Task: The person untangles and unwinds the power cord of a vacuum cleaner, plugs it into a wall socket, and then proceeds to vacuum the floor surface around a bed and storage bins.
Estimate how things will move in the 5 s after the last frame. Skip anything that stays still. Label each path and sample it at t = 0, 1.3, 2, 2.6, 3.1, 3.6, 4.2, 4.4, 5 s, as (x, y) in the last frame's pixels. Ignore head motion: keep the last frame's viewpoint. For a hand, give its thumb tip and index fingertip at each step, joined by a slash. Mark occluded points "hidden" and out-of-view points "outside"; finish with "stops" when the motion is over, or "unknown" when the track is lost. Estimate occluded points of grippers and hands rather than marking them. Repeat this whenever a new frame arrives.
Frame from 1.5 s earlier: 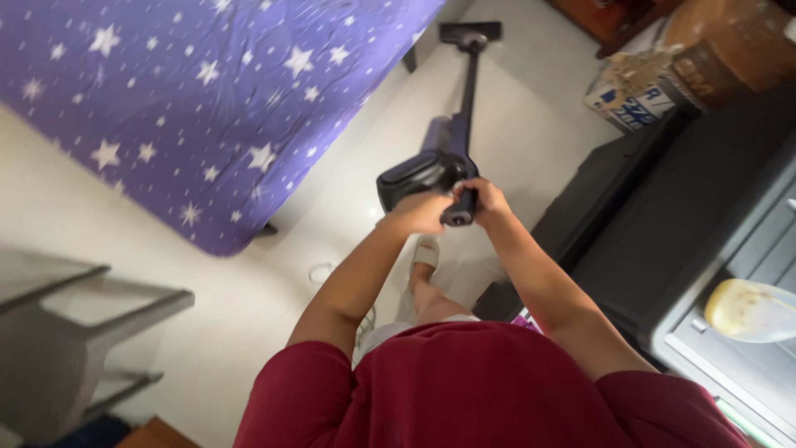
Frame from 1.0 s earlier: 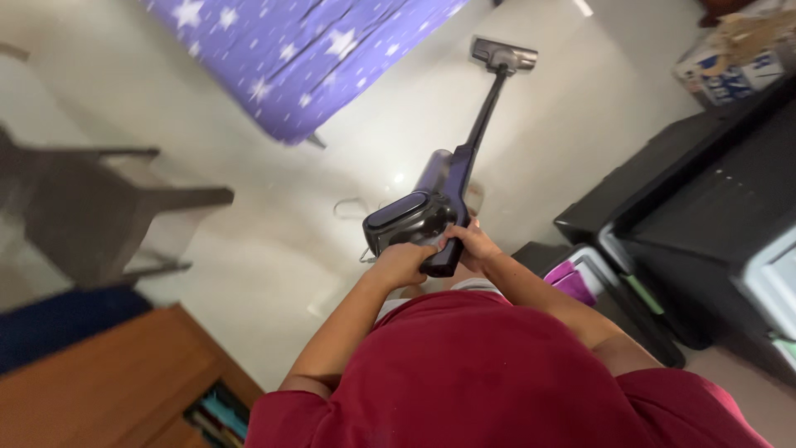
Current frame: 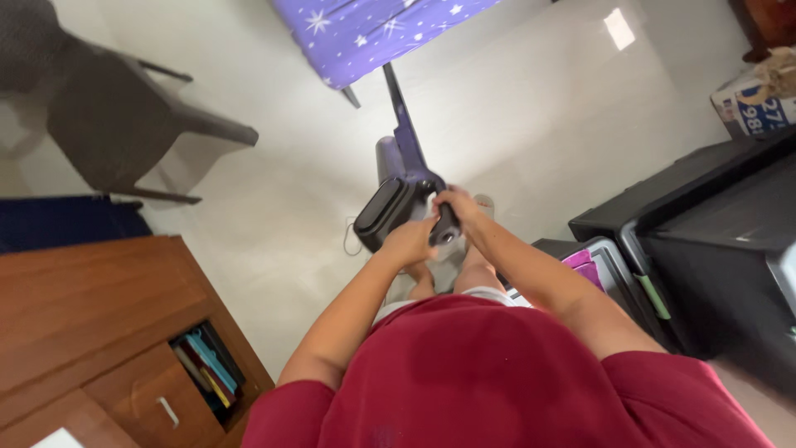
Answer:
dark gray corded stick vacuum cleaner: (405, 184) (475, 171) (565, 155) (644, 30) outside outside outside outside (643, 24)
left hand: (432, 248)/(437, 223) (455, 245)/(468, 232) (523, 211)/(545, 199) (636, 106)/(640, 87) outside outside outside outside (613, 95)/(620, 89)
right hand: (436, 197)/(433, 190) (488, 206)/(487, 204) (556, 190)/(562, 188) (656, 72)/(650, 71) outside outside outside outside (639, 72)/(638, 71)

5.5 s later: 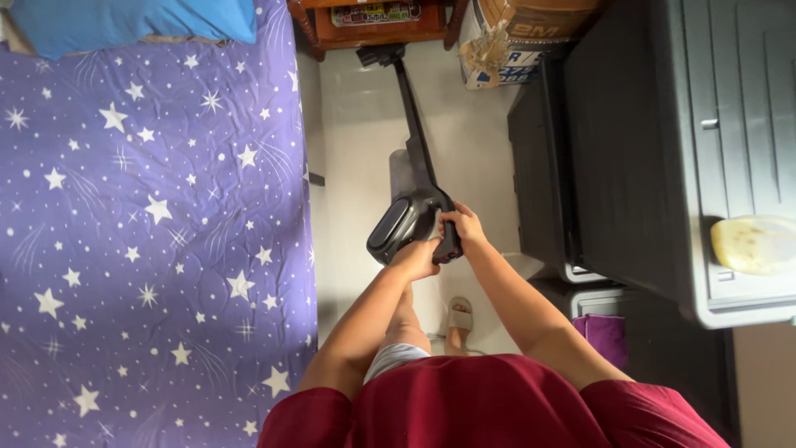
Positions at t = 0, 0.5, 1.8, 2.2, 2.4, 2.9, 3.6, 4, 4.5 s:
dark gray corded stick vacuum cleaner: (419, 193) (418, 228) (453, 411) outside outside (380, 422) (493, 257) (495, 245) (439, 293)
left hand: (435, 270)/(439, 250) (422, 310)/(430, 293) outside outside outside outside (488, 343)/(494, 322) (489, 330)/(495, 311) (447, 379)/(451, 353)
right hand: (445, 217)/(451, 200) (443, 262)/(455, 245) (475, 431)/(484, 410) outside outside (404, 437)/(408, 419) (516, 282)/(526, 269) (512, 269)/(524, 254) (455, 320)/(458, 296)

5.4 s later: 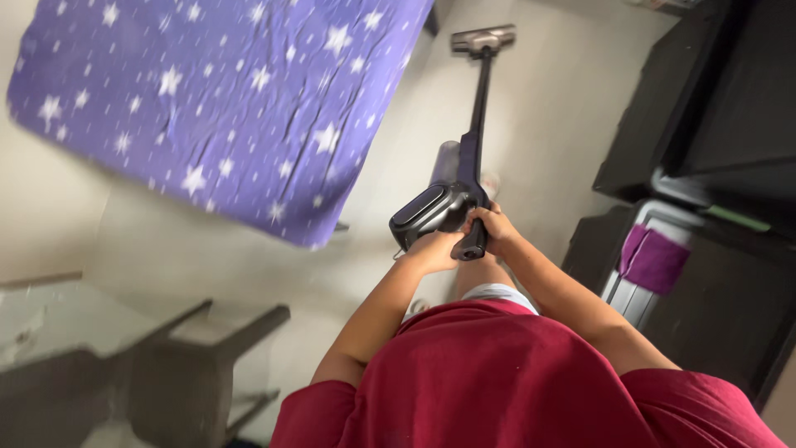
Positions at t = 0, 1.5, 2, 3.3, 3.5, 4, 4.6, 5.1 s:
dark gray corded stick vacuum cleaner: (458, 184) (436, 213) (431, 379) (353, 434) (305, 395) (180, 335) (94, 265) (60, 289)
left hand: (457, 259)/(463, 244) (478, 277)/(477, 262) outside/(484, 424) outside (360, 441)/(355, 422) (225, 362)/(224, 348) (132, 292)/(133, 277) (100, 321)/(94, 308)
right hand: (472, 212)/(478, 200) (472, 229)/(474, 205) (469, 392)/(464, 357) (396, 420)/(397, 387) (361, 385)/(359, 370) (223, 320)/(225, 319) (142, 259)/(147, 258) (98, 296)/(114, 283)

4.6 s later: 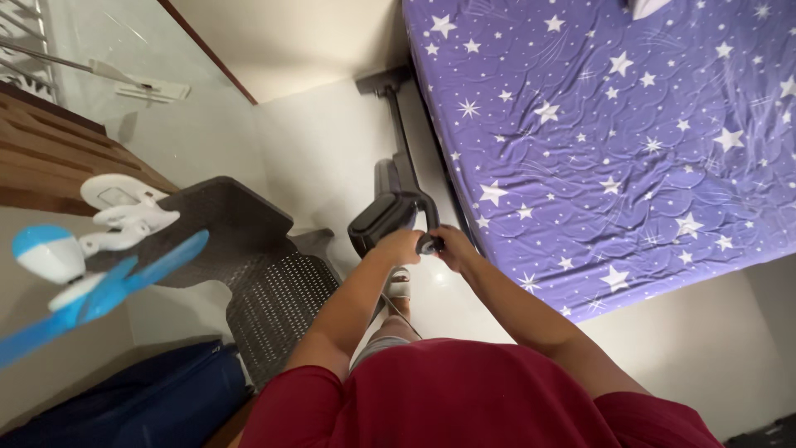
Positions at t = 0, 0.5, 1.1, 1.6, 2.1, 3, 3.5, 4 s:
dark gray corded stick vacuum cleaner: (397, 195) (361, 190) (363, 241) (423, 354) outside outside (436, 406) (409, 338)
left hand: (417, 257)/(424, 243) (387, 263)/(382, 241) (399, 310)/(402, 289) (447, 436)/(453, 411) outside outside outside (429, 406)/(429, 380)
right hand: (433, 230)/(430, 229) (384, 227)/(392, 222) (399, 275)/(403, 258) (457, 390)/(461, 366) outside outside (462, 436)/(464, 406) (431, 370)/(440, 338)

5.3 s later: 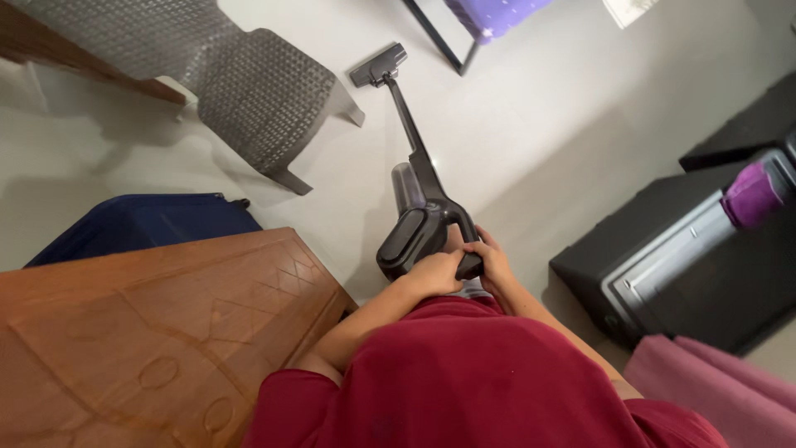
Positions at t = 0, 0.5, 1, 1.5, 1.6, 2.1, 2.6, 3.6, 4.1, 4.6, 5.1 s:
dark gray corded stick vacuum cleaner: (422, 205) (489, 255) (522, 301) (516, 303) (518, 320) (505, 287) (502, 285) (551, 269) (564, 283) (718, 201) outside
left hand: (458, 284)/(461, 257) (522, 345)/(526, 323) (562, 399)/(556, 379) (539, 399)/(537, 377) (531, 419)/(535, 389) (504, 377)/(509, 355) (475, 361)/(499, 338) (511, 322)/(540, 308) (522, 336)/(549, 324) (694, 252)/(709, 241) (793, 178)/outside
right hand: (470, 246)/(471, 226) (534, 301)/(531, 276) (574, 348)/(565, 323) (544, 324)/(540, 330) (549, 346)/(540, 351) (517, 306)/(513, 309) (508, 313)/(501, 315) (545, 293)/(537, 291) (556, 316)/(543, 313) (705, 235)/(691, 231) (778, 181)/(764, 176)

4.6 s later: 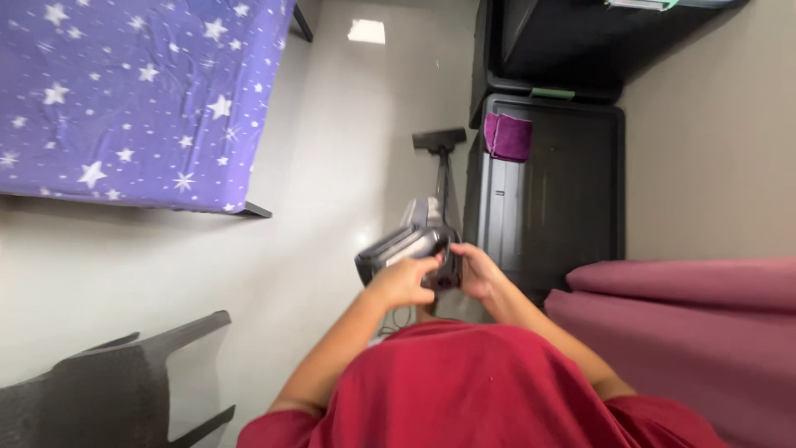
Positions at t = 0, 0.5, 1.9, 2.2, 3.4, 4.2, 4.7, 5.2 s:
dark gray corded stick vacuum cleaner: (425, 231) (440, 127) outside outside outside (372, 31) (353, 31) (348, 36)
left hand: (429, 299)/(437, 273) (447, 179)/(453, 163) (424, 16)/(435, 6) (363, 38)/(377, 28) (371, 15)/(380, 6) (368, 70)/(373, 62) (357, 72)/(357, 64) (360, 79)/(361, 76)
right hand: (454, 247)/(442, 254) (471, 157)/(461, 161) (446, 21)/(444, 24) (392, 45)/(388, 50) (390, 12)/(393, 15) (378, 57)/(384, 60) (361, 58)/(369, 58) (360, 56)/(367, 60)

